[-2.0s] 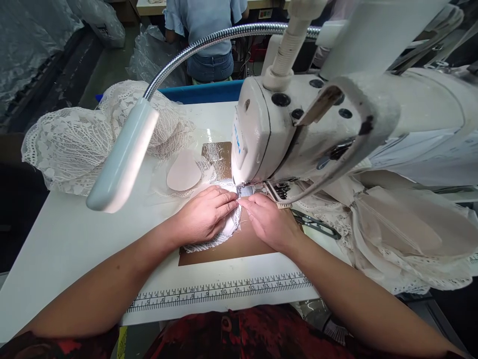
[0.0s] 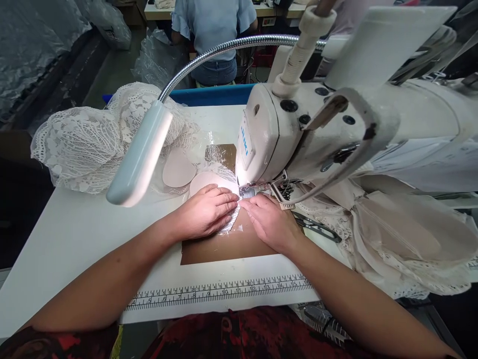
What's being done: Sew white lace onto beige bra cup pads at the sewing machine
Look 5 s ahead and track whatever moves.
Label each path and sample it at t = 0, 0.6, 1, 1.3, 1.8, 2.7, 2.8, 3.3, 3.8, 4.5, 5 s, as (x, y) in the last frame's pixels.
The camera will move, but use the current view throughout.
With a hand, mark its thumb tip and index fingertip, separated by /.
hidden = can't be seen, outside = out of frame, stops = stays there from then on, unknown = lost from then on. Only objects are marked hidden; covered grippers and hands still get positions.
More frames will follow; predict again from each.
beige bra cup pad with white lace: (214, 197) (215, 195) (215, 193) (214, 192) (215, 193) (215, 192) (215, 192) (215, 189) (214, 188) (213, 179) (211, 178)
left hand: (232, 217)/(242, 207) (235, 216)/(243, 201) (236, 216)/(242, 199) (234, 213)/(228, 213) (231, 211)/(227, 216) (232, 224)/(237, 219) (232, 223)/(236, 219) (234, 221)/(240, 213) (237, 213)/(241, 203) (229, 206)/(239, 198) (232, 202)/(237, 191)
right hand: (253, 212)/(239, 203) (254, 211)/(241, 199) (255, 218)/(244, 213) (254, 220)/(243, 218) (252, 221)/(239, 215) (252, 229)/(241, 226) (254, 229)/(241, 226) (255, 224)/(241, 219) (255, 223)/(242, 218) (258, 211)/(241, 200) (258, 211)/(241, 201)

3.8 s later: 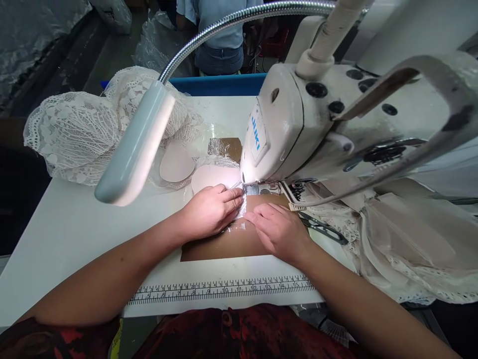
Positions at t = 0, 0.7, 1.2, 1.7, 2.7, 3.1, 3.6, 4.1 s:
beige bra cup pad with white lace: (217, 183) (215, 174) (214, 173) (224, 207) (222, 199) (220, 196) (218, 193) (218, 190)
left hand: (240, 211)/(244, 200) (232, 203)/(243, 195) (235, 199)/(241, 188) (236, 211)/(236, 202) (241, 222)/(242, 205) (243, 217)/(235, 220) (243, 218)/(244, 211) (242, 215)/(244, 206)
right hand: (258, 221)/(245, 216) (262, 209)/(244, 197) (261, 209)/(244, 198) (261, 214)/(245, 205) (260, 218)/(250, 213) (256, 219)/(247, 212) (255, 221)/(251, 224) (256, 218)/(249, 219)

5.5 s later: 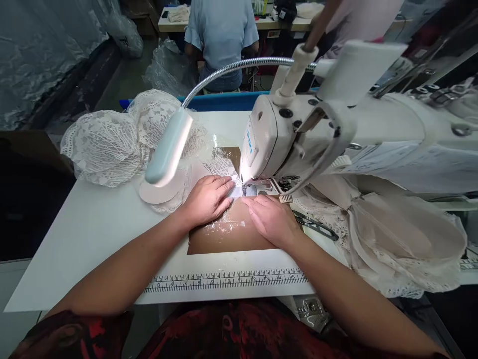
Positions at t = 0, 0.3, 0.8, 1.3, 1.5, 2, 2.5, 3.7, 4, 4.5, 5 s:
beige bra cup pad with white lace: (212, 181) (204, 178) (228, 236) (223, 239) (223, 245) (225, 252) (224, 254) (225, 262) (224, 248) (230, 250) (231, 251)
black thread snips: (316, 226) (309, 222) (298, 215) (276, 220) (255, 218) (249, 220) (243, 224) (241, 226) (249, 223) (251, 217) (252, 213)
left hand: (231, 198)/(236, 185) (221, 189)/(223, 184) (234, 250)/(244, 237) (227, 216)/(229, 205) (231, 220)/(230, 217) (234, 225)/(235, 229) (235, 229)/(215, 235) (233, 234)/(230, 235) (216, 218)/(213, 219) (232, 219)/(230, 222) (235, 220)/(234, 225)
right hand: (253, 209)/(241, 199) (282, 218)/(277, 212) (305, 218)/(298, 213) (275, 226)/(271, 215) (254, 219)/(253, 216) (242, 224)/(239, 219) (239, 226)/(235, 223) (233, 230)/(230, 221) (241, 230)/(236, 230) (242, 223)/(240, 228) (239, 221)/(244, 224)

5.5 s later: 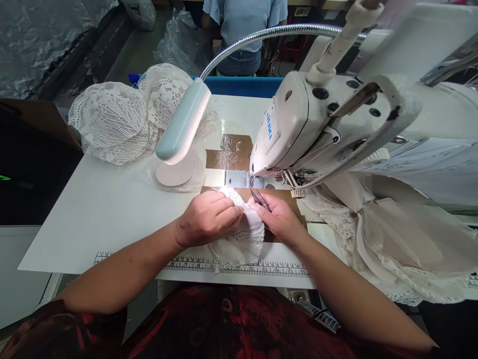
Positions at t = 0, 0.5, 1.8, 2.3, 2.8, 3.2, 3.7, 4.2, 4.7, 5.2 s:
beige bra cup pad with white lace: (235, 229) (233, 233) (235, 243) (229, 246) (270, 267) (263, 259) stops
beige bra cup pad with white lace: (178, 171) (178, 171) (178, 171) (199, 185) (198, 219) (202, 231) (209, 240) (211, 239) (213, 240) (209, 229)
black thread snips: (261, 200) (264, 203) (250, 210) (242, 234) (265, 212) (241, 203) (249, 198) (247, 208) (246, 205) (245, 203)
left hand: (241, 212)/(237, 216) (220, 213)/(207, 216) (245, 216)/(234, 223) (215, 175)/(212, 172) (215, 185)/(209, 191) (225, 210)/(230, 195) (233, 212)/(233, 212) (235, 213)/(232, 216) (235, 214)/(233, 217) (214, 207)/(212, 205)
right hand: (251, 201)/(251, 211) (250, 212)/(250, 211) (244, 212)/(240, 212) (243, 231)/(229, 222) (253, 219)/(247, 213) (230, 207)/(237, 217) (250, 200)/(239, 196) (239, 212)/(234, 209) (237, 211)/(234, 199) (232, 208)/(233, 211)

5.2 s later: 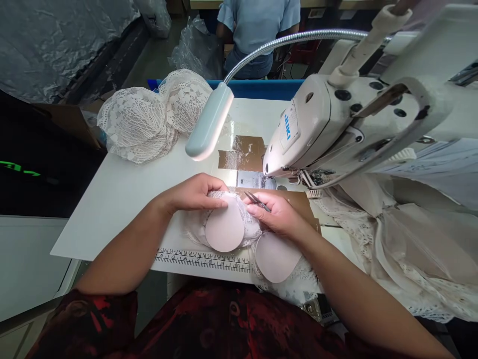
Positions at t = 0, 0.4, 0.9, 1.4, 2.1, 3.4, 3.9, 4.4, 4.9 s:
beige bra cup pad with white lace: (226, 224) (230, 227) (228, 231) (231, 235) (229, 231) (248, 210) (254, 214) (253, 207) (252, 197)
black thread snips: (258, 202) (262, 198) (253, 204) (255, 206) (251, 205) (278, 200) (273, 208) stops
left hand: (228, 204)/(225, 204) (243, 203)/(241, 204) (245, 205)/(245, 206) (246, 210)/(242, 212) (244, 208)/(241, 212) (236, 179)/(237, 175) (257, 212)/(263, 204) (249, 207)/(264, 191) (247, 201)/(262, 190)
right hand: (246, 207)/(246, 210) (252, 200)/(247, 197) (249, 207)/(245, 201) (246, 209)/(244, 201) (250, 209)/(246, 205) (275, 202)/(273, 201) (275, 207)/(266, 205) (275, 207)/(265, 199) (272, 208)/(266, 201)

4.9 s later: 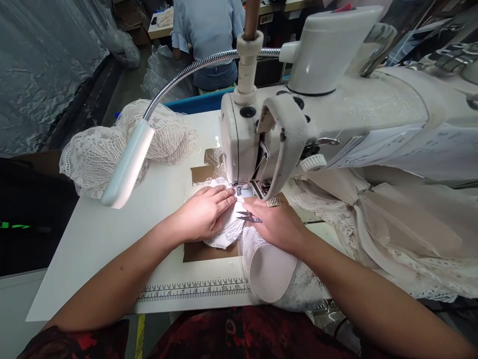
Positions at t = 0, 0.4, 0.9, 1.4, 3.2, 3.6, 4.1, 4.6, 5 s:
beige bra cup pad with white lace: (222, 214) (219, 211) (215, 202) (207, 205) hidden (88, 167) stops
black thread snips: (249, 217) (249, 218) (250, 214) (280, 241) (377, 233) (398, 245) (345, 310) (310, 251) (216, 291)
beige pad with loose lace and mesh: hidden hidden hidden hidden (401, 227) (391, 238) (324, 332) (211, 340) (172, 330)
left hand: (223, 216)/(236, 201) (235, 220)/(240, 205) (229, 209)/(234, 193) (216, 211)/(218, 204) unknown
right hand: (250, 218)/(244, 211) (248, 217)/(243, 212) (249, 216)/(242, 209) (267, 243)/(277, 249) (372, 238)/(371, 223) (376, 237)/(371, 240) (328, 319)/(333, 321) (309, 260)/(289, 249) (223, 306)/(209, 280)

